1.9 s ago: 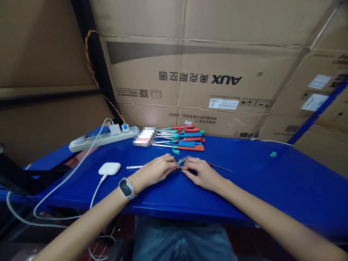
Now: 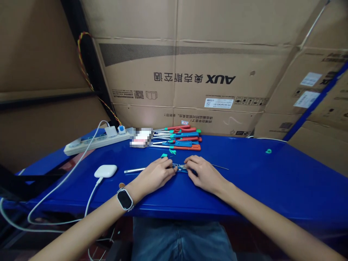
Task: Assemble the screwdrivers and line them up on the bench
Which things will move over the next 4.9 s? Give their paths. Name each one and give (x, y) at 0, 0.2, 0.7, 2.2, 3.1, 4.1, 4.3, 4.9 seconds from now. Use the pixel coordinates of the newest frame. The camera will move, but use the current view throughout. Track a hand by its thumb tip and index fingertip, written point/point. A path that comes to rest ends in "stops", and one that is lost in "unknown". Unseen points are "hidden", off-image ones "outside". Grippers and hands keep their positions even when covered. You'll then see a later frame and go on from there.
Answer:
left hand: (176, 173)/(175, 174) (176, 174)/(177, 171) (175, 172)/(178, 169) (173, 174)/(177, 169) (174, 172)/(177, 162) (168, 165)/(169, 168) (167, 166)/(168, 169) (166, 168)/(171, 166)
right hand: (188, 169)/(185, 172) (188, 170)/(184, 173) (186, 169)/(181, 172) (187, 172)/(178, 172) (189, 170)/(183, 169) (181, 166)/(177, 167) (180, 166)/(178, 167) (185, 165)/(183, 166)

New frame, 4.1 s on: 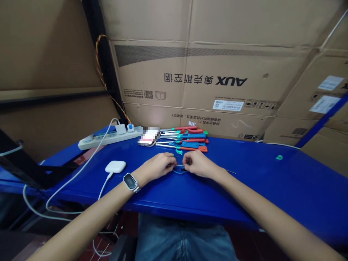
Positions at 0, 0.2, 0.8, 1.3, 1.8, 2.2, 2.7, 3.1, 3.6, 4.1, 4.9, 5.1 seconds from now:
small green plastic piece: (179, 152) (179, 152) (179, 152) (179, 152) (179, 152) (179, 152) (179, 152) (179, 152) (179, 149) (189, 152) (186, 153) (185, 154)
left hand: (175, 165)/(176, 168) (174, 165)/(175, 169) (173, 168)/(177, 166) (172, 166)/(178, 165) (175, 168)/(174, 171) (175, 168)/(175, 171) (174, 164)/(172, 168) (171, 164)/(173, 162) (170, 163)/(172, 163) (186, 153)/(192, 149) (183, 155)/(186, 152) (184, 157)/(187, 153)
right hand: (187, 167)/(184, 168) (187, 166)/(184, 167) (191, 165)/(189, 166) (192, 166)/(190, 167) (193, 166)/(190, 167) (193, 166)/(190, 167) (190, 165)/(188, 167) (189, 164)/(186, 163) (178, 153)/(180, 153) (186, 150)/(186, 153) (187, 152)/(188, 154) (187, 152)/(190, 154)

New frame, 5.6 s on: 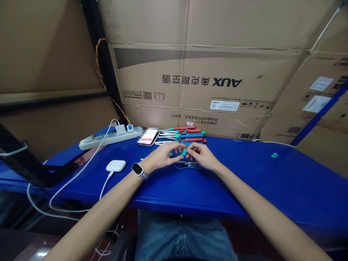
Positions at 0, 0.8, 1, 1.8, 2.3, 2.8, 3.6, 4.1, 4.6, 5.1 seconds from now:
small green plastic piece: (183, 153) (184, 153) (184, 153) (180, 163) (181, 163) (181, 162) (184, 165) (184, 164) (184, 163) (182, 160)
left hand: (183, 157)/(187, 149) (182, 155)/(186, 150) (180, 152)/(186, 151) (176, 162)/(178, 163) (177, 162)/(179, 163) (177, 165)/(179, 161) (177, 164)/(175, 166) (175, 166)/(176, 167) (173, 163)/(174, 166) (180, 162)/(175, 165)
right hand: (185, 150)/(188, 154) (185, 148)/(190, 157) (184, 149)/(191, 158) (184, 163)/(183, 161) (186, 160)/(183, 160) (183, 164)/(183, 163) (184, 165)/(185, 164) (183, 164)/(185, 164) (183, 165)/(184, 164) (185, 162)/(185, 162)

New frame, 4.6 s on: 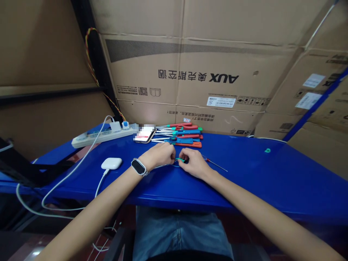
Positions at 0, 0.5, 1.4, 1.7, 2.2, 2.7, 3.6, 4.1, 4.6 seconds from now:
left hand: (170, 160)/(171, 163) (176, 159)/(172, 162) (176, 159)/(177, 160) (175, 165)/(177, 166) (177, 164)/(175, 168) (177, 165)/(175, 167) (174, 161)/(175, 164) (176, 155)/(175, 158) (178, 163)/(180, 164)

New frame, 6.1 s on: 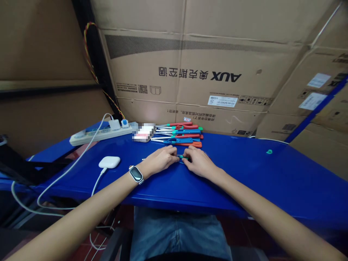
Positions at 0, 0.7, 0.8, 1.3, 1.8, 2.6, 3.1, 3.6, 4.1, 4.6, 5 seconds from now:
left hand: (179, 160)/(179, 163) (177, 163)/(179, 162) (180, 163)/(183, 161) (184, 160)/(182, 163) (184, 162)/(184, 163) (182, 167)/(185, 165) (181, 165)/(186, 163) (191, 162)/(192, 160) (181, 161)/(185, 154) (177, 165)/(179, 158) (180, 162)/(180, 163)
right hand: (185, 159)/(185, 160) (185, 161)/(184, 159) (185, 162)/(183, 160) (189, 162)/(184, 160) (189, 162)/(184, 159) (196, 161)/(193, 160) (198, 162)/(193, 162) (197, 161)/(193, 163) (201, 164)/(192, 162) (182, 159)/(183, 158) (186, 159)/(184, 159)

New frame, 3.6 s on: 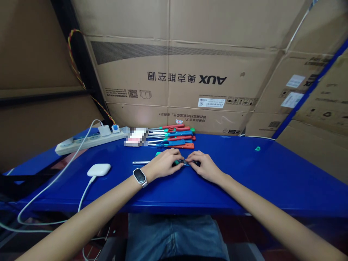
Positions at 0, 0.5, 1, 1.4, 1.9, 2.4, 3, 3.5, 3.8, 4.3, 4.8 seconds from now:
left hand: (183, 164)/(184, 162) (173, 164)/(177, 156) (170, 168)/(172, 161) (173, 165)/(173, 166) (174, 164)/(174, 166) (173, 164)/(174, 166) (171, 165)/(173, 166) (184, 163)/(183, 159) (183, 165)/(180, 161) (183, 166)/(176, 162) (183, 167)/(174, 163)
right hand: (189, 163)/(185, 164) (194, 166)/(185, 164) (175, 162)/(175, 160) (178, 161)/(177, 162) (179, 161)/(177, 162) (179, 160)/(177, 162) (185, 161)/(177, 154) (187, 158)/(184, 159) (187, 158)/(186, 160) (186, 159)/(183, 158) (183, 159)/(184, 160)

